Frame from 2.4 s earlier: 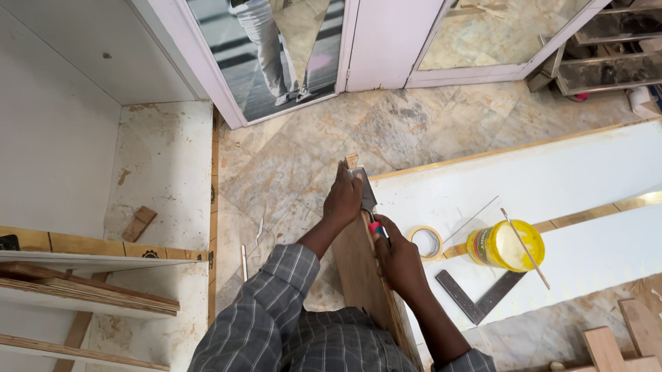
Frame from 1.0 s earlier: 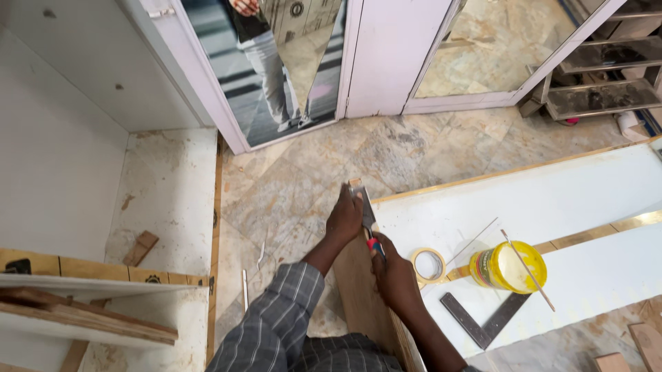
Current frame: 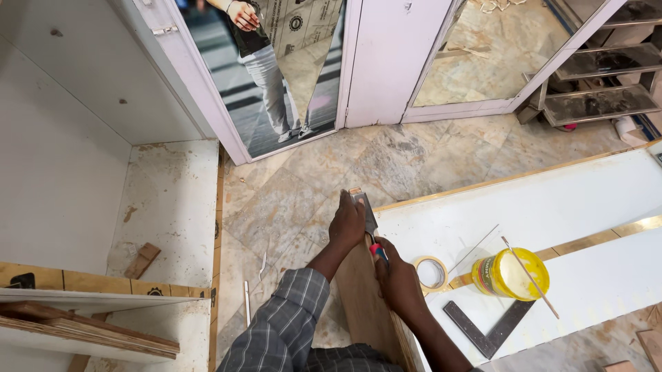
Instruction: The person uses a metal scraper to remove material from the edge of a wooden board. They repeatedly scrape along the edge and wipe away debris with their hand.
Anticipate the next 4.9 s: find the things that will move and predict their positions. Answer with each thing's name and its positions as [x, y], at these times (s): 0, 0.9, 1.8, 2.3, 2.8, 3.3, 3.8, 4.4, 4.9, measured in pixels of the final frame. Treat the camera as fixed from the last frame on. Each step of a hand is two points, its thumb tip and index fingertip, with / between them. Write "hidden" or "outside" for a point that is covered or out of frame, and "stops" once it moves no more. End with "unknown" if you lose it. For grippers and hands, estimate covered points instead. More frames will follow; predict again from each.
wide metal chisel with red and blue handle: [371, 237] [373, 241] [378, 249] [379, 246] [371, 231] [380, 247] [371, 274] [383, 281] [355, 258]
left hand: [360, 202]/[342, 192] [360, 206]/[343, 195] [362, 214]/[345, 200] [365, 210]/[348, 197] [362, 203]/[342, 191] [354, 200]/[347, 200] [359, 209]/[344, 202] [362, 194]/[364, 197] [363, 204]/[351, 210]
right hand: [377, 261]/[377, 240] [379, 264]/[379, 244] [389, 278]/[388, 257] [386, 265]/[386, 246] [379, 256]/[378, 239] [388, 271]/[389, 254] [369, 300]/[381, 290] [385, 311]/[394, 289] [344, 290]/[364, 276]

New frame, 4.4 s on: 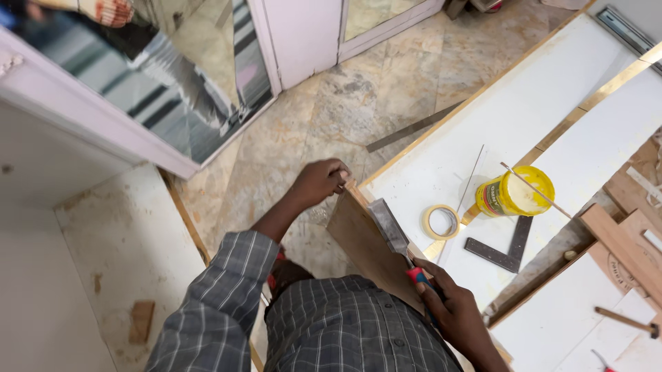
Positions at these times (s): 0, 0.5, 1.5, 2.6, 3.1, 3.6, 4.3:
wide metal chisel with red and blue handle: [405, 255] [371, 248] [398, 281] [356, 268] [360, 258] stops
left hand: [346, 173]/[348, 174] [355, 188]/[343, 197] [358, 164]/[349, 164] [366, 232]/[356, 247] [369, 227]/[359, 241] stops
right hand: [420, 285]/[418, 258] [375, 285]/[387, 262] [394, 314]/[407, 296] [340, 298]/[360, 277] [343, 284]/[362, 268] [349, 281]/[363, 267] [350, 282]/[364, 265]

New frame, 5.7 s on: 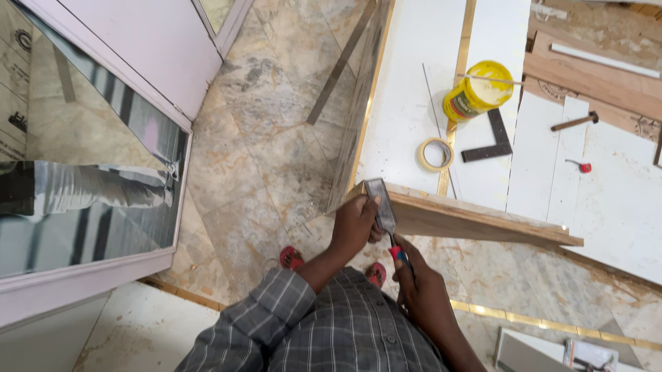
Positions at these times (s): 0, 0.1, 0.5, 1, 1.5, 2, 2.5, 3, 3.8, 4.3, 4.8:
left hand: [380, 204]/[377, 221] [379, 205]/[379, 220] [378, 203]/[378, 220] [374, 204]/[375, 220] [378, 214]/[381, 228] [371, 209]/[375, 224] [368, 209]/[372, 222] [365, 207]/[369, 222] [365, 206]/[370, 220] [374, 206]/[375, 220] [381, 214]/[383, 227]
right hand: [399, 268]/[399, 244] [398, 267]/[397, 243] [400, 266]/[399, 241] [397, 266]/[395, 242] [409, 267]/[408, 246] [406, 263]/[404, 238] [401, 261]/[398, 237] [399, 260]/[397, 235] [397, 260]/[396, 237] [404, 256]/[402, 235] [412, 262]/[409, 238]

